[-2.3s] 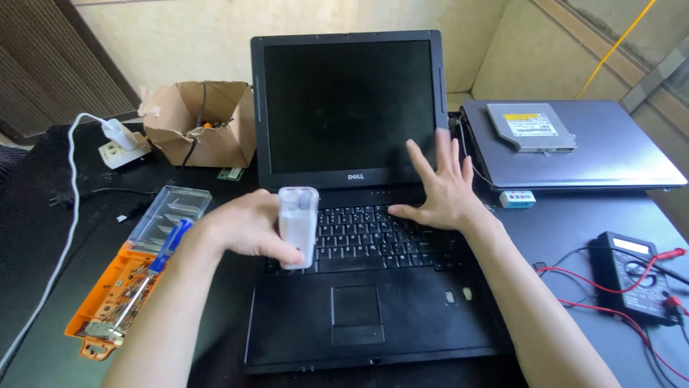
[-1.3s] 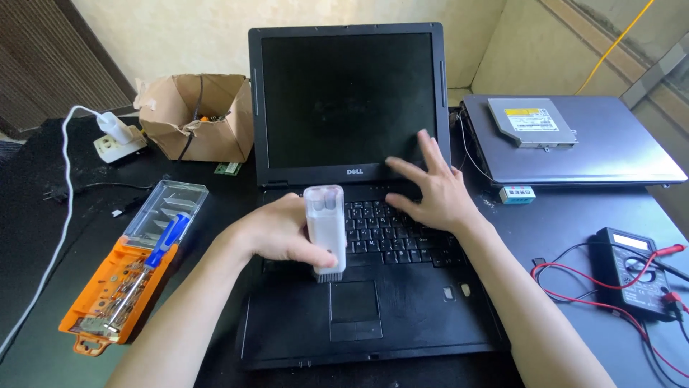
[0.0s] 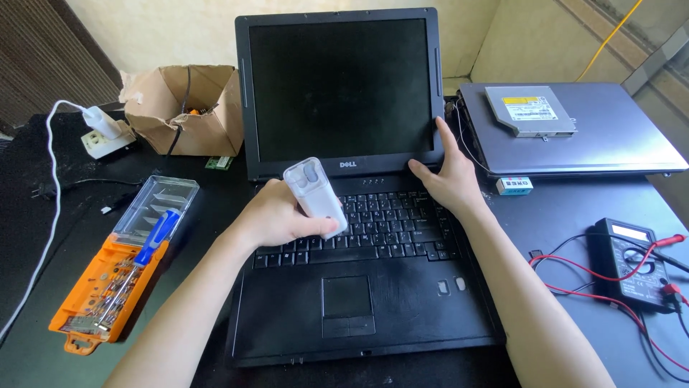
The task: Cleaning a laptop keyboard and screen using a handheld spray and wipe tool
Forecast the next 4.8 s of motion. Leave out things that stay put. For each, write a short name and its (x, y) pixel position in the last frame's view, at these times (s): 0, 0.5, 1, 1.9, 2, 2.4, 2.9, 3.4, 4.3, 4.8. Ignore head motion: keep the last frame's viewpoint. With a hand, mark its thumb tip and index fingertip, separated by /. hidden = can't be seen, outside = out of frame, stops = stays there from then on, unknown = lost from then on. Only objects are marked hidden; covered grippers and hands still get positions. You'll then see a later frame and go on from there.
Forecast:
white cleaning brush tool with clear cap: (317, 198) (317, 201) (317, 201) (319, 206) (320, 208) (320, 210) (324, 214) (328, 215) (347, 196) (358, 170)
left hand: (338, 229)/(328, 195) (339, 233)/(329, 195) (339, 235)/(328, 196) (340, 242)/(332, 204) (342, 243)/(334, 205) (342, 248)/(336, 209) (343, 252)/(339, 211) (348, 255)/(343, 213) (368, 224)/(353, 196) (376, 193)/(353, 171)
right hand: (409, 162)/(439, 117) (410, 162)/(439, 117) (410, 161)/(439, 116) (410, 162)/(439, 117) (411, 162)/(439, 117) (410, 161)/(438, 116) (411, 162)/(439, 117) (411, 162)/(439, 117) (414, 157)/(445, 115) (441, 153)/(441, 146)

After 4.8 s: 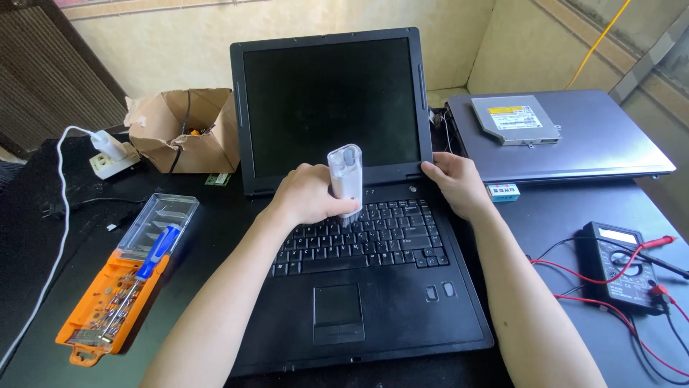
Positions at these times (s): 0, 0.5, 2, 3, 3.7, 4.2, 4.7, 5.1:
white cleaning brush tool with clear cap: (347, 182) (352, 180) (348, 196) (352, 191) (351, 198) (380, 183) (389, 185) (384, 190)
left hand: (363, 203)/(342, 183) (371, 204)/(350, 186) (357, 229)/(352, 195) (342, 179)/(343, 159) (236, 129)/(209, 118) (259, 158)/(244, 151) (263, 161)/(247, 154) (266, 162)/(247, 154)
right hand: (429, 163)/(430, 156) (423, 166)/(423, 155) (345, 219)/(346, 196) (350, 223)/(345, 190) (347, 222)/(348, 204) (366, 207)/(376, 186) (368, 211)/(384, 190) (362, 214)/(379, 193)

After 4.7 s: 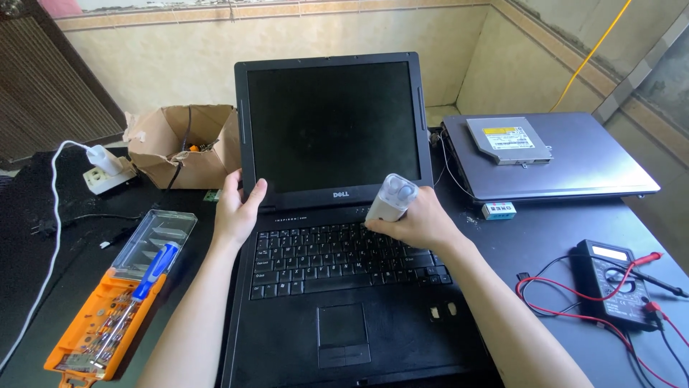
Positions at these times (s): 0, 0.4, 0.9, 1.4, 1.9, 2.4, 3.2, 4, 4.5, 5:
white cleaning brush tool with clear cap: (390, 202) (385, 206) (386, 227) (402, 229) (411, 223) (422, 201) (440, 196) (433, 225) (427, 231) (421, 235)
right hand: (370, 227)/(385, 206) (364, 230)/(380, 209) (369, 265)/(365, 228) (400, 273)/(378, 236) (406, 264)/(391, 225) (402, 230)/(407, 198) (418, 233)/(425, 200) (433, 272)/(415, 235) (434, 277)/(409, 240) (430, 282)/(400, 242)

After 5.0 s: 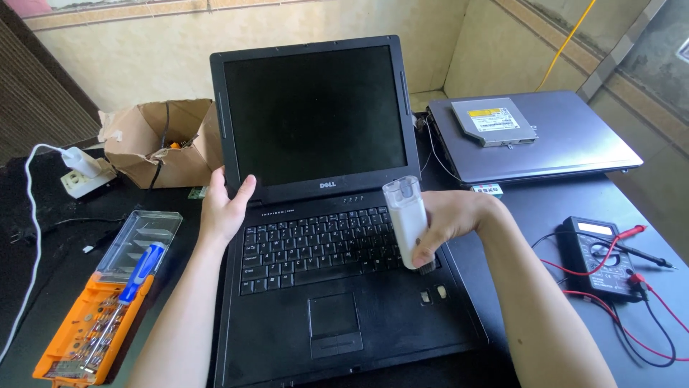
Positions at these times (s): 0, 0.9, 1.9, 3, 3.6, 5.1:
white cleaning brush tool with clear cap: (408, 222) (397, 204) (446, 161) (270, 203) (380, 181) (232, 206)
left hand: (250, 175)/(229, 167) (251, 174)/(226, 167) (251, 174)/(228, 166) (250, 173)/(231, 166) (250, 173)/(230, 167) (190, 167)/(238, 154)
right hand: (418, 268)/(388, 231) (388, 244)/(379, 205) (418, 189)/(441, 163) (258, 230)/(265, 198) (364, 213)/(373, 184) (233, 226)/(237, 199)

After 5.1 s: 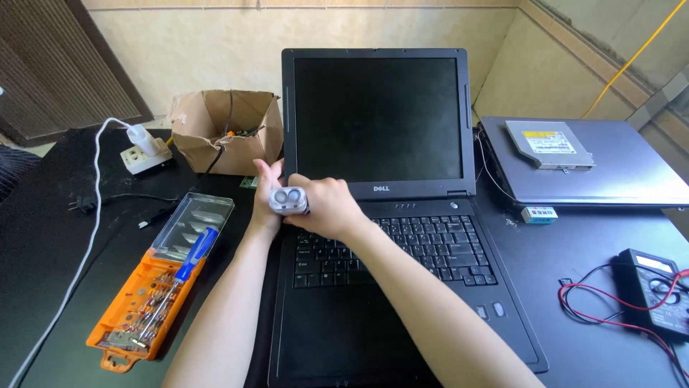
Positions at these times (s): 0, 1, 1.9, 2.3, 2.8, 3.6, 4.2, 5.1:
white cleaning brush tool with clear cap: (289, 200) (500, 168) (433, 171) (318, 177) (298, 113) (314, 107) (341, 140) (368, 151)
left hand: (255, 157)/(295, 150) (268, 160)/(296, 149) (270, 166)/(288, 156) (272, 158)/(299, 150) (267, 156)/(302, 153) (275, 155)/(299, 151) (297, 175)/(297, 157) (298, 175)/(295, 155)
right hand: (287, 221)/(294, 194) (477, 184)/(500, 164) (408, 191)/(432, 171) (302, 199)/(314, 172) (280, 136)/(302, 117) (298, 127)/(313, 102) (331, 165)/(338, 139) (350, 178)/(359, 150)

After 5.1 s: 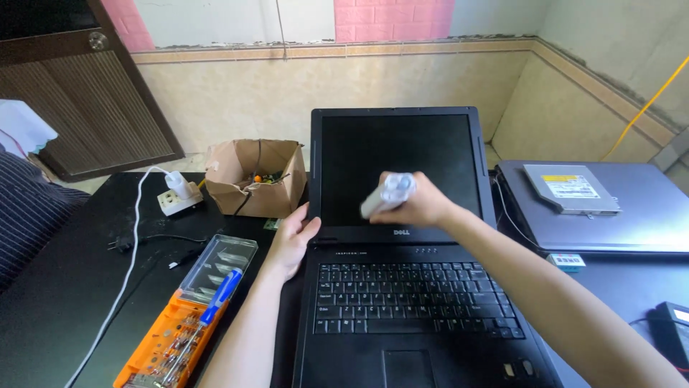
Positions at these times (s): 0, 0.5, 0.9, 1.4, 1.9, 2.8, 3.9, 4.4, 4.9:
white cleaning brush tool with clear cap: (388, 195) (452, 208) (387, 200) (419, 204) (405, 139) (458, 210) (458, 165) (512, 210) (482, 152)
right hand: (370, 221)/(378, 195) (428, 233)/(439, 211) (371, 227)/(381, 205) (399, 232)/(409, 209) (388, 162)/(402, 146) (433, 235)/(441, 213) (432, 186)/(457, 167) (480, 231)/(498, 211) (458, 168)/(487, 161)

